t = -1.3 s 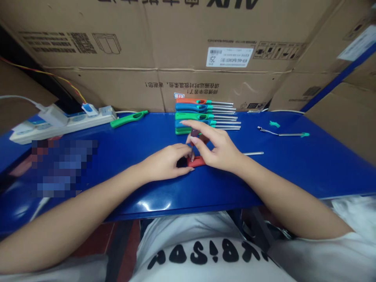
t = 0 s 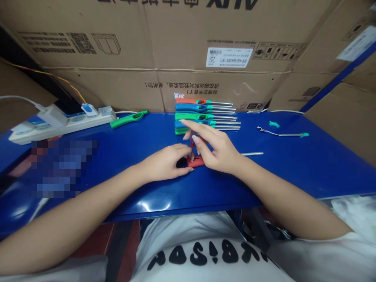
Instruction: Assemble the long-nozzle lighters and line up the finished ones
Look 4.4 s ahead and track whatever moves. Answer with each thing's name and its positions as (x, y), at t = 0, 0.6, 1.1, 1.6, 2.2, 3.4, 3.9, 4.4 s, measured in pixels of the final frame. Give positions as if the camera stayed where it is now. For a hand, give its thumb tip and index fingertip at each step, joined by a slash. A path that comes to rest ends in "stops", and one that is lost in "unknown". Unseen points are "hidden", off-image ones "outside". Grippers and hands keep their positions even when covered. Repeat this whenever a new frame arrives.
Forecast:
right hand: (196, 139)/(179, 126) (189, 144)/(182, 134) (189, 145)/(184, 135) (189, 144)/(184, 137) (191, 141)/(183, 131) (195, 138)/(179, 131) (192, 140)/(180, 133) (187, 145)/(187, 143)

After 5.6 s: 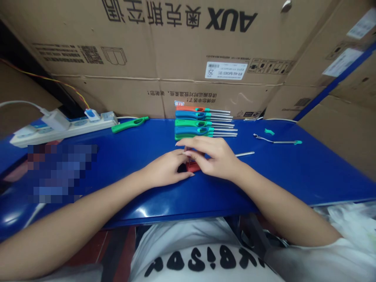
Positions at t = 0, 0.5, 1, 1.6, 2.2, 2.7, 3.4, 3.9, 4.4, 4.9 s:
red long-nozzle lighter: (195, 167) (207, 164) (207, 161) (204, 139) (200, 115) (199, 120) stops
small dark red screwdriver: (188, 152) (234, 107) (259, 124) hidden hidden hidden hidden hidden hidden (255, 135)
green lighter shell half: (130, 125) (130, 125) (130, 125) (130, 125) (130, 125) (130, 125) (130, 125) (130, 125) (133, 121) (133, 102)
green lighter shell cover half: (130, 124) (130, 124) (130, 124) (130, 124) (130, 124) (130, 124) (130, 124) (130, 124) (132, 120) (133, 101)
left hand: (191, 173)/(191, 169) (185, 172)/(195, 161) (189, 163)/(193, 157) (181, 143)/(188, 133) (184, 117)/(180, 109) (184, 121)/(178, 114) (182, 122)/(177, 116) (180, 113)/(175, 113) (132, 128)/(128, 124) (131, 114)/(129, 116)
right hand: (189, 151)/(176, 148) (240, 105)/(239, 94) (257, 132)/(253, 128) (242, 132)/(243, 137) (237, 118)/(233, 119) (233, 122)/(231, 120) (231, 124)/(229, 122) (232, 123)/(232, 120) (230, 117)/(225, 108) (227, 119)/(224, 110)

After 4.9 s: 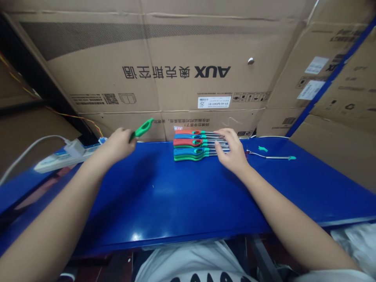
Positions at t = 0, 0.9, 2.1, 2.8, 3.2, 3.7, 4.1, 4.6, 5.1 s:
green lighter shell half: (140, 132) (190, 177) (191, 174) (197, 188) (199, 187) (195, 181) (190, 176) stops
green lighter shell cover half: (140, 130) (190, 174) (192, 168) (194, 170) (191, 166) stops
metal nozzle tube with teal tip and wires: (276, 157) (276, 157) (276, 157) (276, 157) (276, 158) (271, 156) (221, 155) (214, 169) (215, 172)
left hand: (138, 140)/(136, 142) (186, 180)/(190, 172) (186, 178)/(189, 166) (192, 180)/(192, 176) (195, 193)/(192, 188) (187, 186)/(188, 180) (188, 180)/(187, 166) (187, 170)/(188, 162) (186, 171)/(190, 171)
right hand: (217, 141)/(213, 134) (201, 182)/(209, 179) (204, 164)/(206, 166) (215, 159)/(223, 162) (266, 158)/(266, 154) (261, 147)/(261, 145) (214, 155)/(214, 153) (204, 172)/(202, 173) (208, 174)/(208, 172)

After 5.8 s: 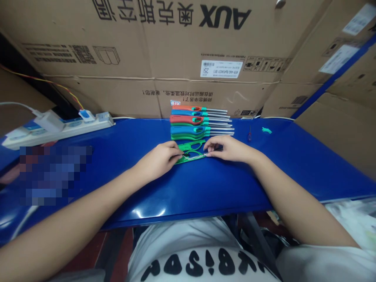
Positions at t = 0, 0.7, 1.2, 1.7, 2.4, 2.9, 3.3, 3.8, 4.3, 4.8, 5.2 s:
green lighter shell half: (188, 158) (189, 159) (190, 160) (192, 162) stops
metal nozzle tube with teal tip and wires: (216, 154) (214, 154) (215, 157) (217, 161) stops
left hand: (181, 156)/(185, 158) (182, 157)/(184, 160) (183, 157)/(186, 161) (184, 159)/(189, 162) (188, 163)/(189, 166) (187, 163)/(185, 166) (186, 169)/(188, 166) (189, 169)/(192, 160) (189, 168)/(192, 160) (189, 169)/(190, 166) (189, 169)/(192, 165)
right hand: (206, 156)/(205, 152) (205, 156)/(208, 157) (207, 158)/(209, 161) (208, 165)/(211, 163) (208, 166)/(213, 164) (209, 165)/(212, 165) (208, 166)/(211, 165) (198, 161)/(199, 164) stops

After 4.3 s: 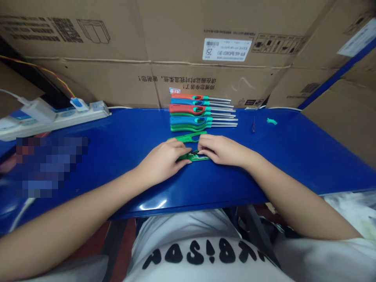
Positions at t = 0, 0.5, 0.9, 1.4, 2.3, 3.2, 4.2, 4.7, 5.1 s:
left hand: (190, 161)/(193, 152) (190, 161)/(190, 158) (189, 161)/(192, 157) (188, 161)/(195, 156) (190, 165)/(195, 161) (190, 165)/(194, 160) (190, 165)/(193, 164) stops
right hand: (200, 151)/(201, 155) (200, 153)/(202, 156) (200, 154)/(202, 156) (207, 160)/(207, 157) (203, 167)/(208, 163) (201, 161)/(200, 158) (203, 160)/(202, 159) (206, 158)/(202, 158) (205, 156)/(204, 159)

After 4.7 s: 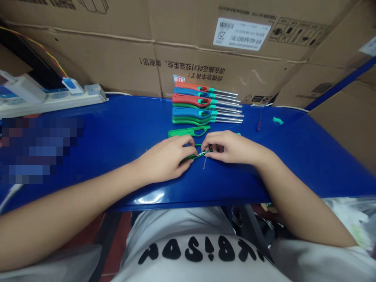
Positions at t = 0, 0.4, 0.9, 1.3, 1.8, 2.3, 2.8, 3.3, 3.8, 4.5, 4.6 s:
right hand: (208, 154)/(204, 154) (208, 152)/(206, 154) (206, 152)/(205, 157) (207, 156)/(202, 153) (205, 159)/(201, 157) (208, 156)/(203, 159) (207, 154)/(204, 157) (209, 154)/(205, 158) (213, 154)/(211, 157) (210, 155)/(205, 153) (209, 155)/(206, 153)

